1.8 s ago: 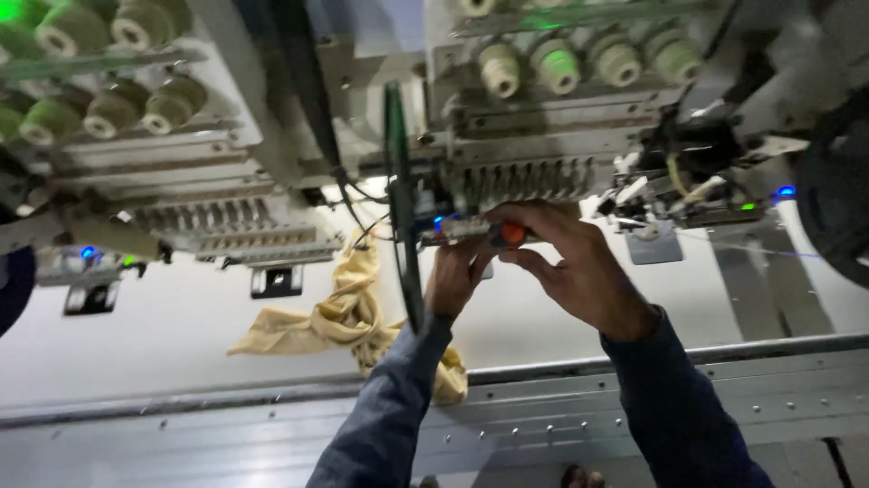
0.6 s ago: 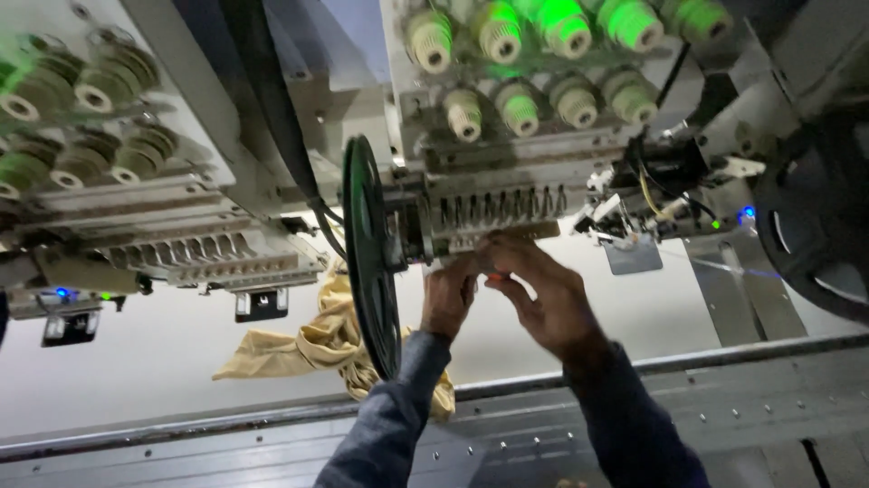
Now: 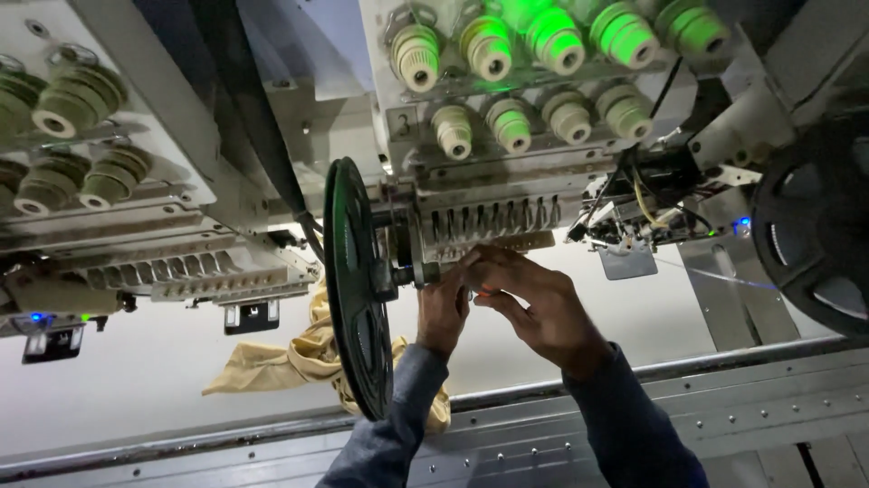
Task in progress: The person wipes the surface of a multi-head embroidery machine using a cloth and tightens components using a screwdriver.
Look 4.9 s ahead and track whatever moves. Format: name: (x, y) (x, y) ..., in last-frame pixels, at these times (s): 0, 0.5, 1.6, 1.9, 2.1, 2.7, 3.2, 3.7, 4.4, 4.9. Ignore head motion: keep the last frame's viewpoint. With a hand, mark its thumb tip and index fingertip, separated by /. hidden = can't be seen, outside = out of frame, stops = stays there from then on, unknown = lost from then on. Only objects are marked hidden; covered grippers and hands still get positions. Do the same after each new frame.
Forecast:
screwdriver with black and orange handle: (483, 291) (488, 277) (461, 432) (421, 456) (410, 463) (374, 453) (374, 453) (431, 433) (643, 404) (643, 404)
pale yellow cloth: (315, 357) (315, 357) (371, 375) (326, 409) (300, 416) (368, 440) (436, 323) (423, 337) (519, 340) (441, 401)
left hand: (473, 281)/(480, 262) (475, 266)/(479, 264) (350, 332)/(354, 314) (318, 352)/(346, 316) (283, 360)/(315, 333) (412, 344)/(417, 327) (430, 366)/(436, 339) (346, 375)/(360, 360) (474, 370)/(456, 331) (431, 353)/(432, 343)
right hand: (470, 297)/(459, 272) (472, 283)/(476, 257) (490, 461)/(469, 417) (456, 473)/(431, 439) (451, 485)/(424, 446) (419, 437)/(431, 378) (455, 317)/(467, 303) (439, 325)/(425, 321) (506, 332)/(500, 303) (473, 404)/(472, 364)

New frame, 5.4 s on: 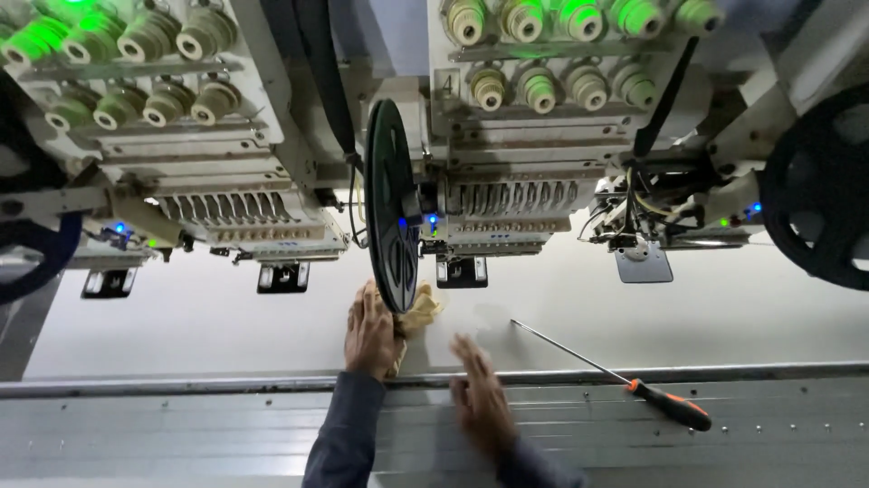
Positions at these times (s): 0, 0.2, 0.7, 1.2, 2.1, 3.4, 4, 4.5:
pale yellow cloth: (413, 314) (414, 323) (453, 332) (440, 280) (473, 279) (498, 287) (440, 289) (479, 280)
left hand: (399, 330)/(379, 293) (396, 339)/(392, 331) (436, 323)/(454, 312) (426, 316)/(426, 306) (427, 318)/(434, 304) (426, 309)/(442, 295) (386, 312)/(396, 302) (389, 313)/(399, 304)
right hand: (456, 378)/(452, 343) (453, 342)/(460, 306) (461, 351)/(451, 314) (449, 293)/(439, 277) (479, 291)/(478, 274) (493, 314)/(494, 286) (439, 321)/(430, 310) (480, 302)/(473, 275)

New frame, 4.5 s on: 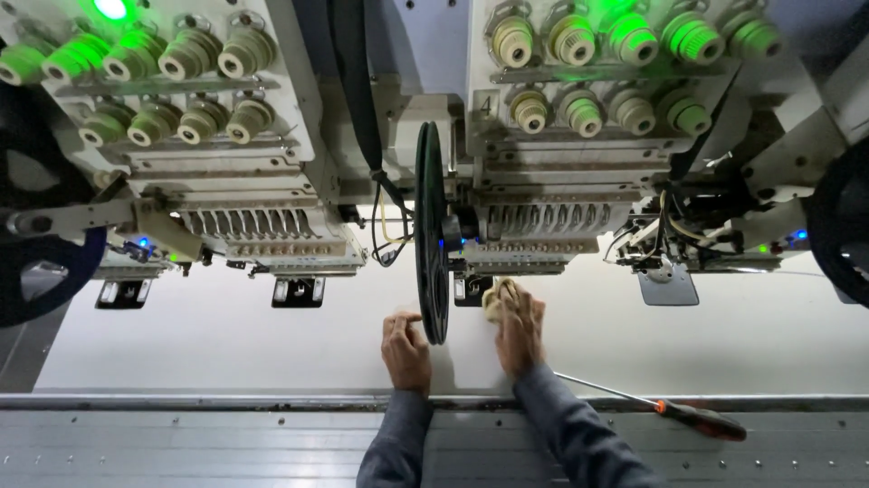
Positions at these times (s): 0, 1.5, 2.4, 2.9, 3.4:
pale yellow cloth: (501, 298) (464, 296) (479, 297) (466, 298) (474, 296)
right hand: (502, 320)/(495, 292) (480, 316)/(455, 284) (484, 321)/(471, 281) (472, 319)/(451, 294) (486, 314)/(468, 274)

